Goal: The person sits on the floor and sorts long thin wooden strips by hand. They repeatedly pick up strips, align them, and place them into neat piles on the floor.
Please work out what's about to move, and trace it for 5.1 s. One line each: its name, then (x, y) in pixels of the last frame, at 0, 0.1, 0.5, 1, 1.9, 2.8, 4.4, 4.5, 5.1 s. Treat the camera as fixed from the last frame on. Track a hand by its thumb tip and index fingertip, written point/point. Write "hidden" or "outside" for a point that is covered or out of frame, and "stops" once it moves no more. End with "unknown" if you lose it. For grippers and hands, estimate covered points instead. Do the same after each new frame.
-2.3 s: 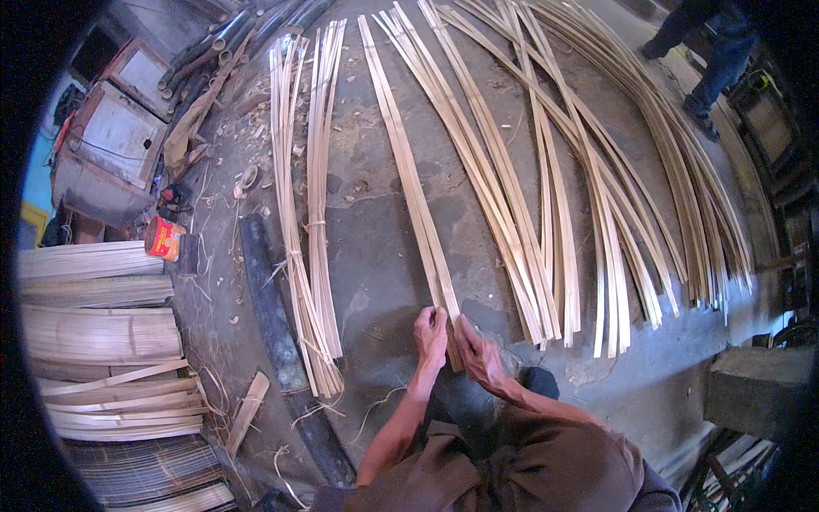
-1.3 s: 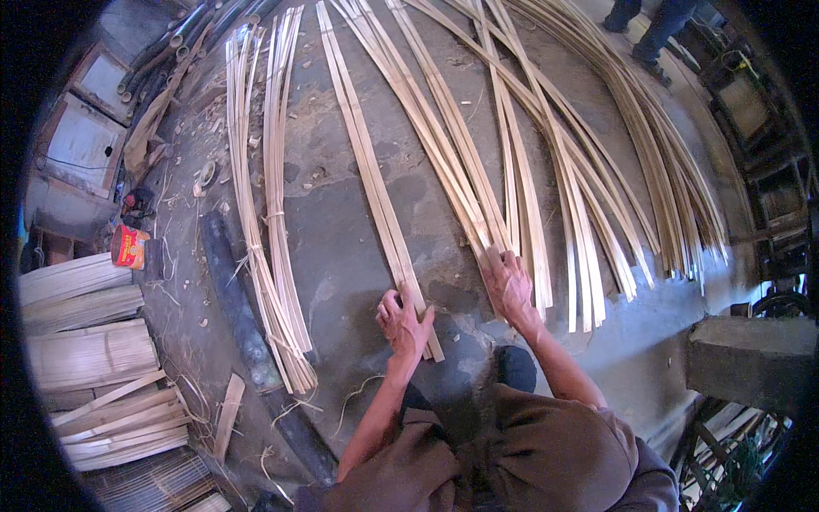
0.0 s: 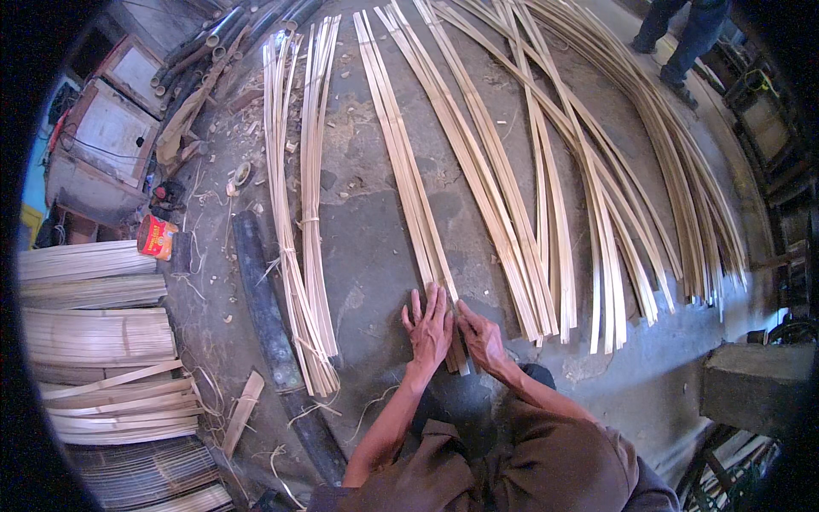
thin bamboo strip: (404, 186) (404, 186) (406, 184) (392, 186) (389, 192) stops
thin bamboo strip: hidden hidden hidden hidden (462, 169) (483, 175) (428, 187) stops
left hand: (449, 315)/(439, 290) (446, 313)/(434, 289) (439, 310)/(424, 294) (422, 294)/(416, 284) (417, 309)/(411, 300) (406, 315)/(395, 305) unknown
right hand: (461, 320)/(463, 302) (460, 321)/(462, 302) (467, 319)/(470, 297) (448, 313)/(450, 298) (434, 329)/(434, 311) (514, 300)/(520, 280) (464, 329)/(469, 305) (463, 328)/(468, 305) (510, 298)/(516, 277)

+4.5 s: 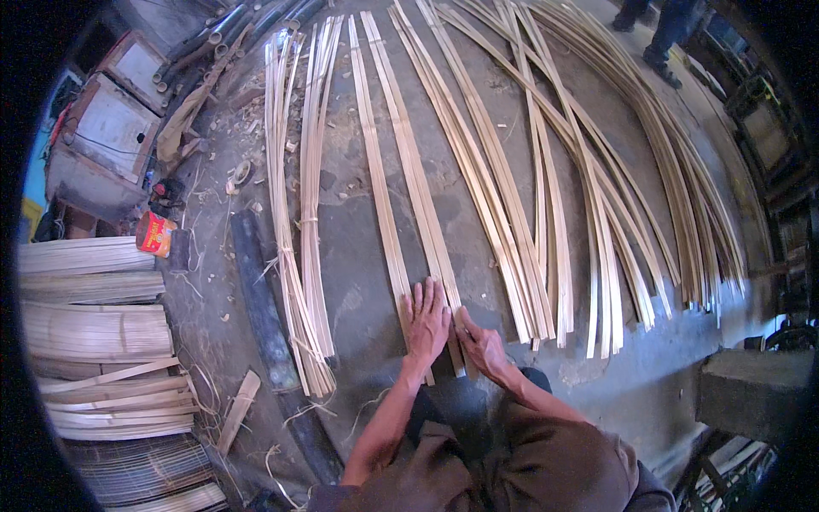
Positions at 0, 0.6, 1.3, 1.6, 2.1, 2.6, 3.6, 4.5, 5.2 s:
thin bamboo strip: (468, 173) (471, 186) (464, 185) (456, 192) (438, 196) (452, 196) (440, 198) (428, 189) (426, 194)
right hand: (460, 330)/(465, 307) (507, 301)/(513, 280) (495, 311)/(503, 290) (486, 314)/(493, 294) (474, 323)/(481, 305) (486, 320)/(492, 298) (470, 333)/(475, 309) (445, 326)/(450, 302) (440, 340)/(438, 313)

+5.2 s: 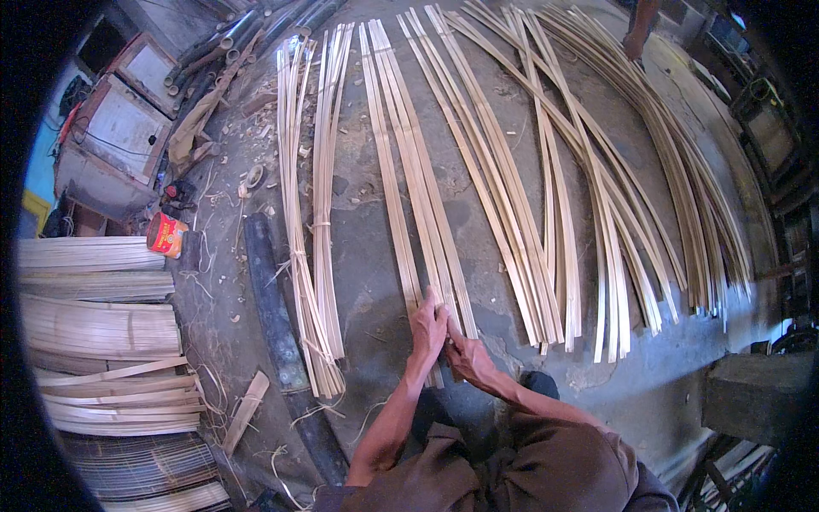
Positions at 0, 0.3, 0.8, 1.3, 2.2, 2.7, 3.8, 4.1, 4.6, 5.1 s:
thin bamboo strip: (417, 198) (405, 200) (404, 202) (401, 193) (390, 202) (390, 202) (390, 202) (390, 202) (390, 202) hidden
thin bamboo strip: hidden hidden hidden hidden (473, 172) (476, 179) (457, 181) (447, 199) (447, 198) (434, 188)
left hand: (444, 308)/(427, 289) (432, 303)/(416, 289) (416, 309)/(401, 293) (415, 300)/(403, 291) (406, 297)/(391, 281) (405, 300)/(388, 285) (468, 312)/(457, 286) (467, 310)/(458, 282) (466, 310)/(459, 283) (456, 298)/(446, 276)
right hand: (448, 344)/(447, 318) (437, 340)/(437, 313) (436, 347)/(438, 317) (436, 346)/(446, 314) (453, 337)/(449, 322) (517, 308)/(523, 288) (496, 324)/(507, 299) (479, 330)/(488, 307) (483, 346)/(492, 322) (476, 333)/(484, 309)

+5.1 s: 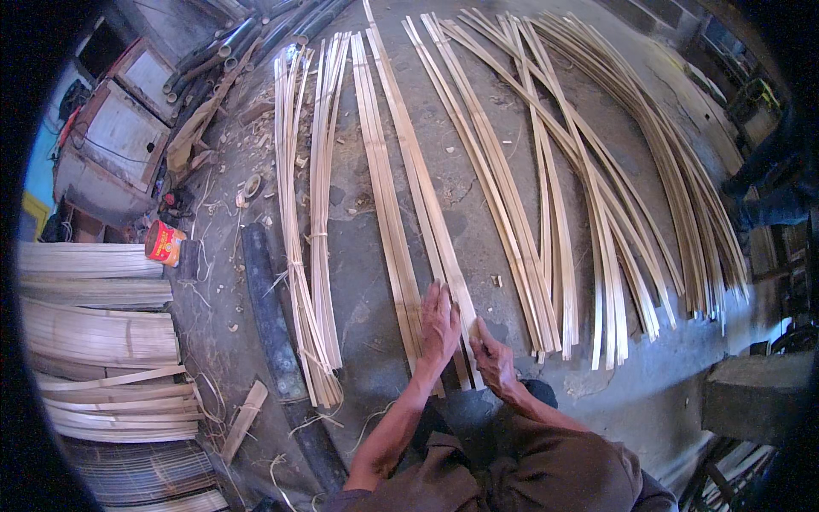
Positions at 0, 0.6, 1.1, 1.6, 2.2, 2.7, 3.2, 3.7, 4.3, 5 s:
thin bamboo strip: (420, 207) (417, 209) (410, 211) (393, 210) (364, 217) (368, 217) stops
thin bamboo strip: hidden hidden hidden hidden hidden (484, 189) (484, 189) (489, 193) (481, 188) (448, 209)
left hand: (455, 307)/(444, 285) (448, 303)/(431, 285) (442, 319)/(428, 300) (421, 305)/(400, 291) (396, 311)/(379, 297) (396, 318)/(380, 303) (399, 323)/(376, 309) (462, 321)/(450, 294) (461, 321)/(453, 295) (466, 323)/(458, 295)
right hand: (474, 342)/(482, 318) (456, 341)/(460, 324) (450, 358)/(454, 333) (452, 365)/(453, 345) (458, 361)/(454, 342) (466, 355)/(462, 337) (525, 317)/(531, 298) (532, 309)/(537, 292) (508, 321)/(513, 300) (484, 343)/(488, 322)

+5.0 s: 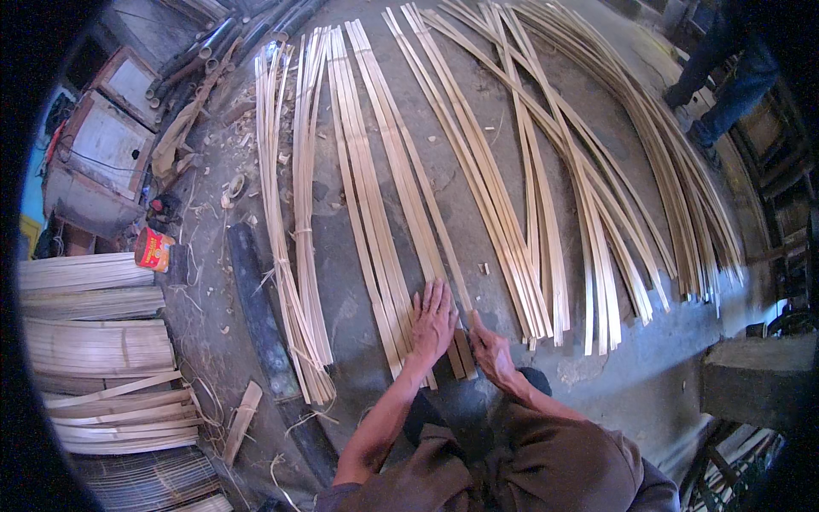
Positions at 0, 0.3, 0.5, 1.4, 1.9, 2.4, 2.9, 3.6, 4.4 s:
left hand: (455, 313)/(446, 285) (453, 311)/(445, 284) (453, 311)/(445, 284) (438, 289)/(420, 273) (429, 303)/(413, 283) (429, 304)/(413, 283) (428, 280)/(408, 256) (448, 277)/(429, 252) (450, 283)/(440, 256)
right hand: (474, 332)/(477, 311) (468, 337)/(467, 315) (468, 336)/(465, 315) (445, 330)/(445, 311) (438, 345)/(436, 322) (437, 349)/(435, 321) (443, 356)/(443, 326) (455, 353)/(455, 325) (523, 304)/(524, 285)

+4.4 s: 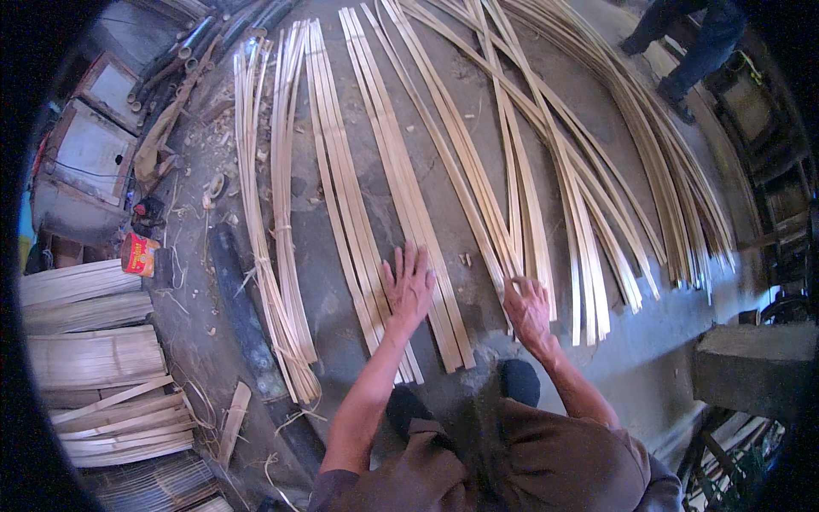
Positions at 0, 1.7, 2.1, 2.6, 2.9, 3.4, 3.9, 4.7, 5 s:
thin bamboo strip: (397, 192) (384, 187) (382, 192) (389, 192) (382, 194) (378, 191) (384, 196) (392, 197) (388, 212)
thin bamboo strip: (457, 179) (405, 179) (419, 188) stops
left hand: (431, 275)/(421, 248) (417, 271)/(409, 272) (405, 269)/(406, 270) (419, 272)/(409, 270) (408, 270)/(401, 268) (407, 273)/(402, 269) (409, 274)/(402, 268) (417, 271)/(406, 260) (414, 273)/(397, 256)
right hand: (507, 294)/(507, 275) (448, 327)/(450, 305) (441, 339)/(444, 315) (445, 338)/(447, 314) (445, 340)/(447, 318) (442, 337)/(444, 318) (442, 341)/(443, 318) (447, 346)/(446, 315) (449, 348)/(445, 314)

